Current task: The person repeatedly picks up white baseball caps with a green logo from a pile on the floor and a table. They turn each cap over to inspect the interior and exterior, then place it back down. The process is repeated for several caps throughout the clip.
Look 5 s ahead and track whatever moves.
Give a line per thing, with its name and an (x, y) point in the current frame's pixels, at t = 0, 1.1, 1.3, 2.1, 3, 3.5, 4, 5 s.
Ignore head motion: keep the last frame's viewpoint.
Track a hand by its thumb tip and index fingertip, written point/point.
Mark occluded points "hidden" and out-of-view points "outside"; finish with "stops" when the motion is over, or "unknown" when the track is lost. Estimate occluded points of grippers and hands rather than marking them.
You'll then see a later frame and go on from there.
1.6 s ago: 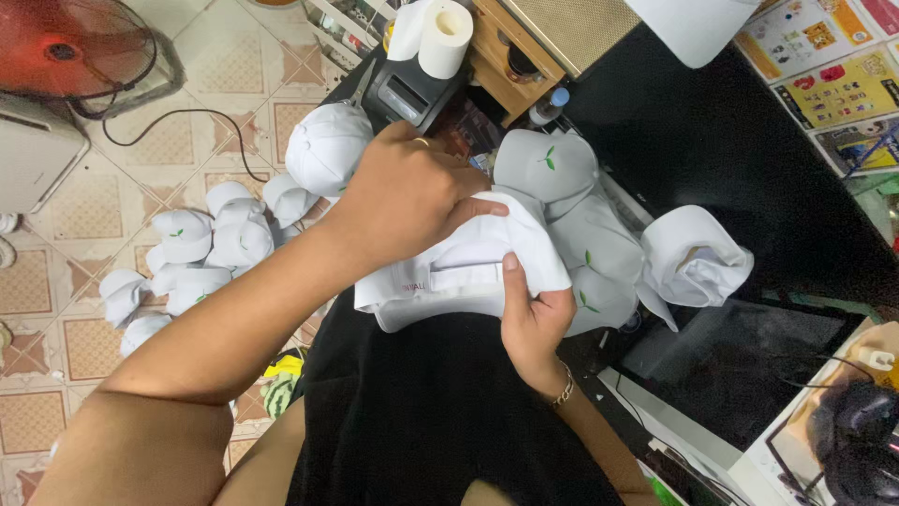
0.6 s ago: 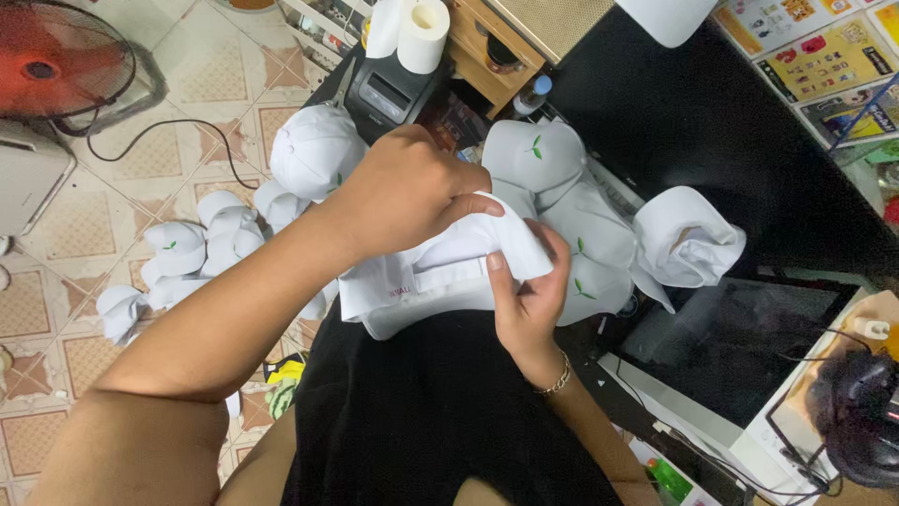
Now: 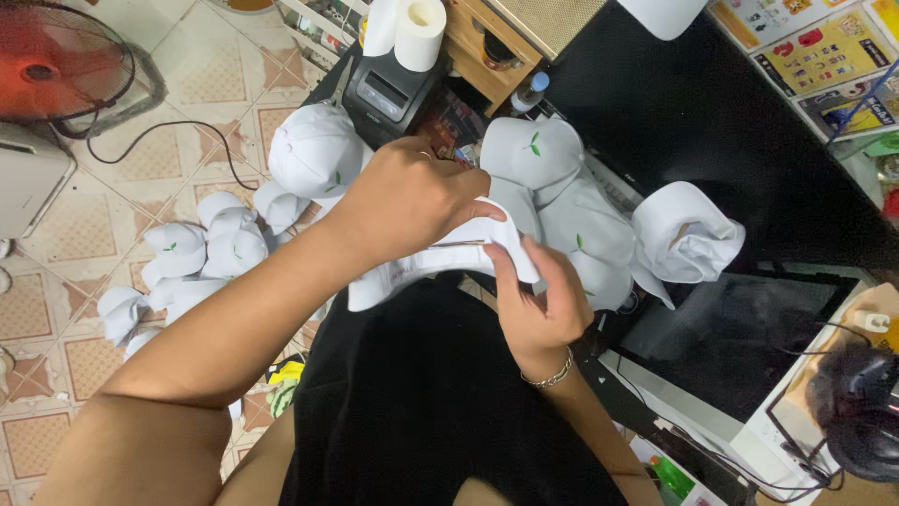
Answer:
white baseball cap with green sprout logo: (457, 253) (482, 236) (481, 238) (463, 258) (467, 248) (468, 238) (467, 236) (340, 202)
left hand: (496, 222)/(461, 198) (462, 207)/(458, 203) (456, 212)/(458, 205) (460, 243)/(477, 157) (405, 228)/(424, 187) (416, 207)/(415, 190) (437, 260)/(412, 236) (291, 198)/(303, 203)
right hand: (496, 245)/(530, 239) (533, 254)/(538, 262) (531, 257)/(533, 259) (488, 253)/(482, 225) (510, 226)/(503, 204) (517, 220)/(519, 203) (520, 225)/(526, 217) (360, 171)/(363, 163)

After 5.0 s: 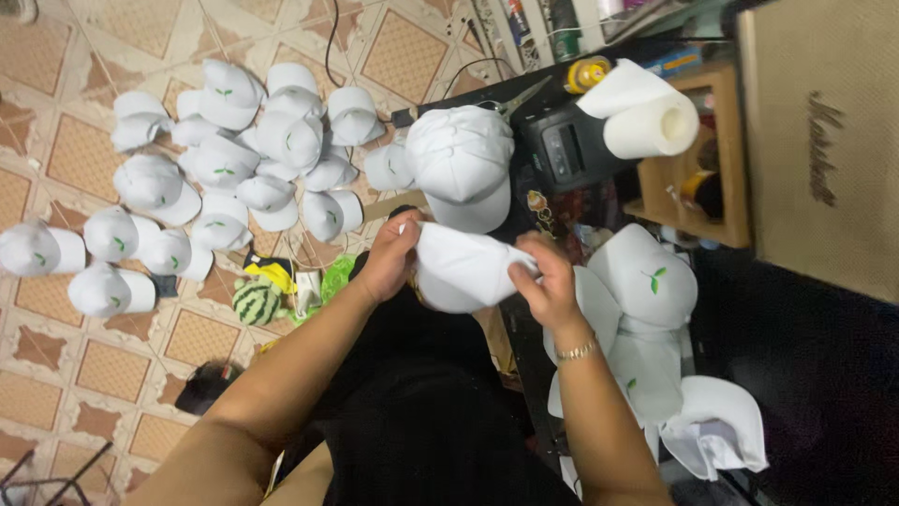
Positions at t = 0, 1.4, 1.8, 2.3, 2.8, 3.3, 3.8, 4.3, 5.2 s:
stack of nested white caps: (461, 166) (466, 154) (465, 166) (454, 175) (460, 243) (451, 216) (452, 167) (450, 156) (477, 192)
white baseball cap with green sprout logo: (593, 312) (593, 312) (593, 312) (593, 312) (593, 312) (593, 312) (593, 312) (593, 312) (575, 373)
left hand: (417, 221)/(425, 231) (394, 143)/(419, 142) (385, 145)/(421, 151) (374, 157)/(414, 161) (386, 176)/(440, 190) (375, 148)/(431, 154) (369, 126)/(414, 117) (379, 126)/(422, 122) (504, 287)/(501, 257)
right hand: (511, 267)/(516, 252) (501, 123)/(502, 90) (507, 135)/(506, 107) (496, 128)/(489, 108) (502, 242)/(521, 191) (473, 236)/(503, 176) (473, 171)/(487, 120) (527, 246)/(543, 235) (574, 436)/(587, 421)

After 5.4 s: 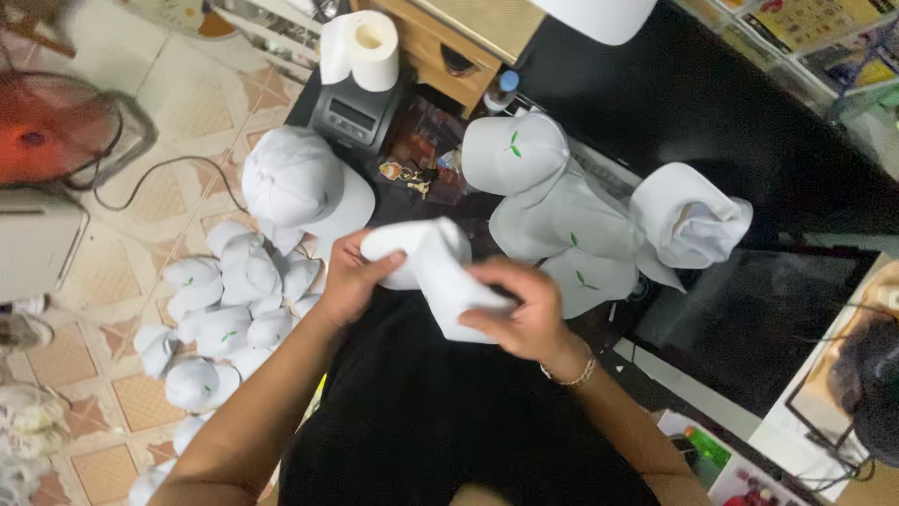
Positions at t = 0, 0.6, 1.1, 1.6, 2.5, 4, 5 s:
white baseball cap with green sprout logo: (435, 274) (464, 271) (426, 258) (458, 278) (442, 298) (447, 310) (457, 287)
left hand: (404, 257)/(400, 237) (403, 267)/(371, 251) (409, 295)/(403, 272) (438, 330)/(374, 271) (350, 327)/(365, 276) (412, 307)/(418, 293) (419, 300)/(408, 286)
right hand: (462, 315)/(468, 267) (495, 282)/(487, 262) (472, 281)/(486, 239) (496, 256)/(508, 245) (524, 273)/(545, 248) (472, 309)/(483, 272) (508, 281)/(502, 258)

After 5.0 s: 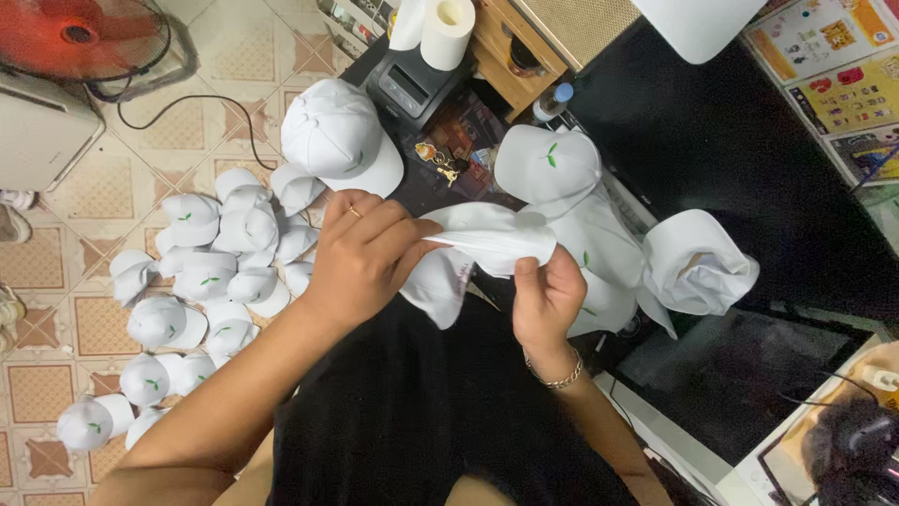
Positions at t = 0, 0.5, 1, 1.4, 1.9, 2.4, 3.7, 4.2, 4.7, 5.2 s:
white baseball cap with green sprout logo: (471, 253) (467, 249) (465, 242) (460, 236) (465, 228) (473, 236) (423, 251) (416, 294) (448, 280) (450, 278)
left hand: (438, 247)/(432, 229) (429, 250)/(429, 236) (430, 253)/(432, 220) (435, 247)/(431, 207) (430, 251)/(400, 195) (389, 237)/(397, 195) (403, 203)/(407, 162) (462, 224)/(465, 201) (373, 191)/(404, 203) (317, 200)/(414, 202)
right hand: (524, 257)/(522, 235) (489, 249)/(523, 238) (504, 252)/(513, 260) (493, 233)/(493, 230) (525, 237)/(538, 238) (537, 243)/(551, 241) (438, 347)/(459, 319) (477, 247)/(436, 224) (527, 241)/(479, 230) (541, 245)/(491, 225)

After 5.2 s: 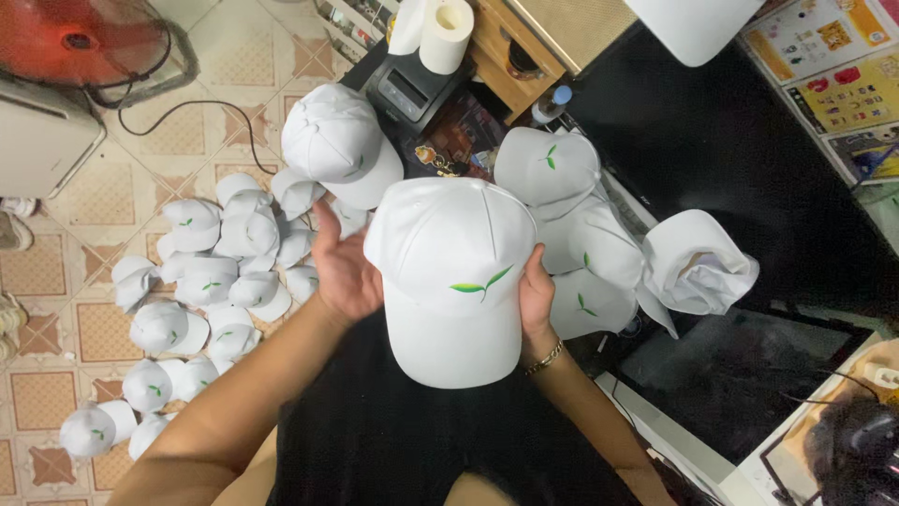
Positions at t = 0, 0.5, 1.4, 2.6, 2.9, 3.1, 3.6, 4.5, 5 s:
white baseball cap with green sprout logo: (452, 278) (465, 270) (629, 384) (268, 209) (250, 268) (269, 271) (375, 256) (439, 246) (437, 275)
white baseball cap with green sprout logo: (546, 166) (546, 166) (542, 159) (473, 200) (454, 175) stops
left hand: (319, 202)/(415, 203) (389, 187)/(459, 196) (510, 151)/(485, 144) (231, 285)/(225, 216) (223, 343)/(216, 283) (251, 351)/(243, 290) (286, 280)/(337, 249) (405, 251)/(396, 208) (430, 262)/(442, 225)
right hand: (542, 244)/(492, 225) (564, 255)/(499, 234) (691, 432)/(671, 386) (514, 190)/(492, 187) (489, 164)/(479, 160) (484, 167)/(493, 159) (511, 211)/(462, 180) (485, 224)/(495, 209) (465, 246)/(494, 222)

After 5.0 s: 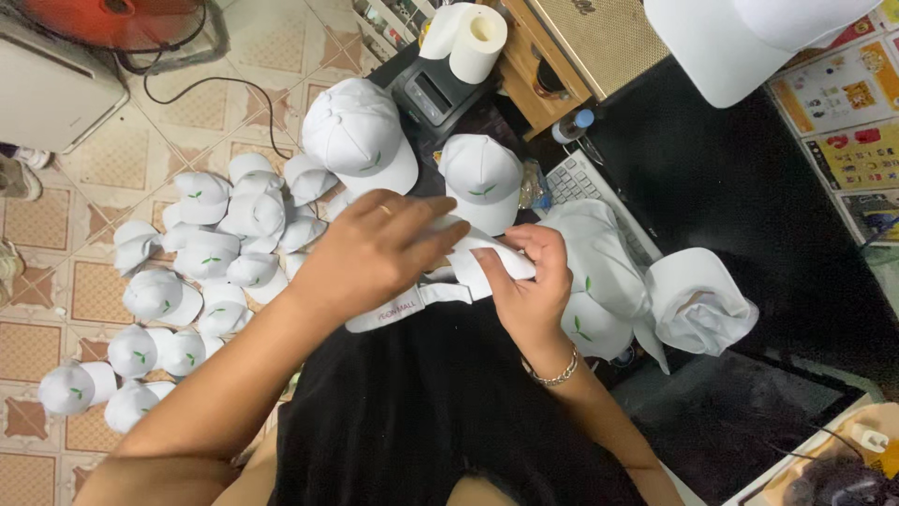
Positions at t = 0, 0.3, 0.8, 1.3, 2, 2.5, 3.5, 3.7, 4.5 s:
white baseball cap with green sprout logo: (449, 274) (453, 266) (446, 269) (454, 235) (441, 225) (444, 263) (448, 263) (446, 257) (451, 237)
left hand: (446, 260)/(464, 225) (433, 254)/(450, 221) (431, 247)/(439, 225) (427, 246)/(407, 164) (371, 221)/(380, 197) (409, 258)/(397, 211) (400, 237)/(407, 211) (405, 234)/(412, 207) (397, 229)/(404, 187)
right hand: (479, 251)/(511, 230) (461, 275)/(524, 223) (484, 250)/(502, 249) (482, 239)/(490, 220) (477, 262)/(505, 256) (475, 264)/(502, 262) (475, 267)/(492, 240) (467, 266)/(488, 242) (497, 257)/(503, 246)

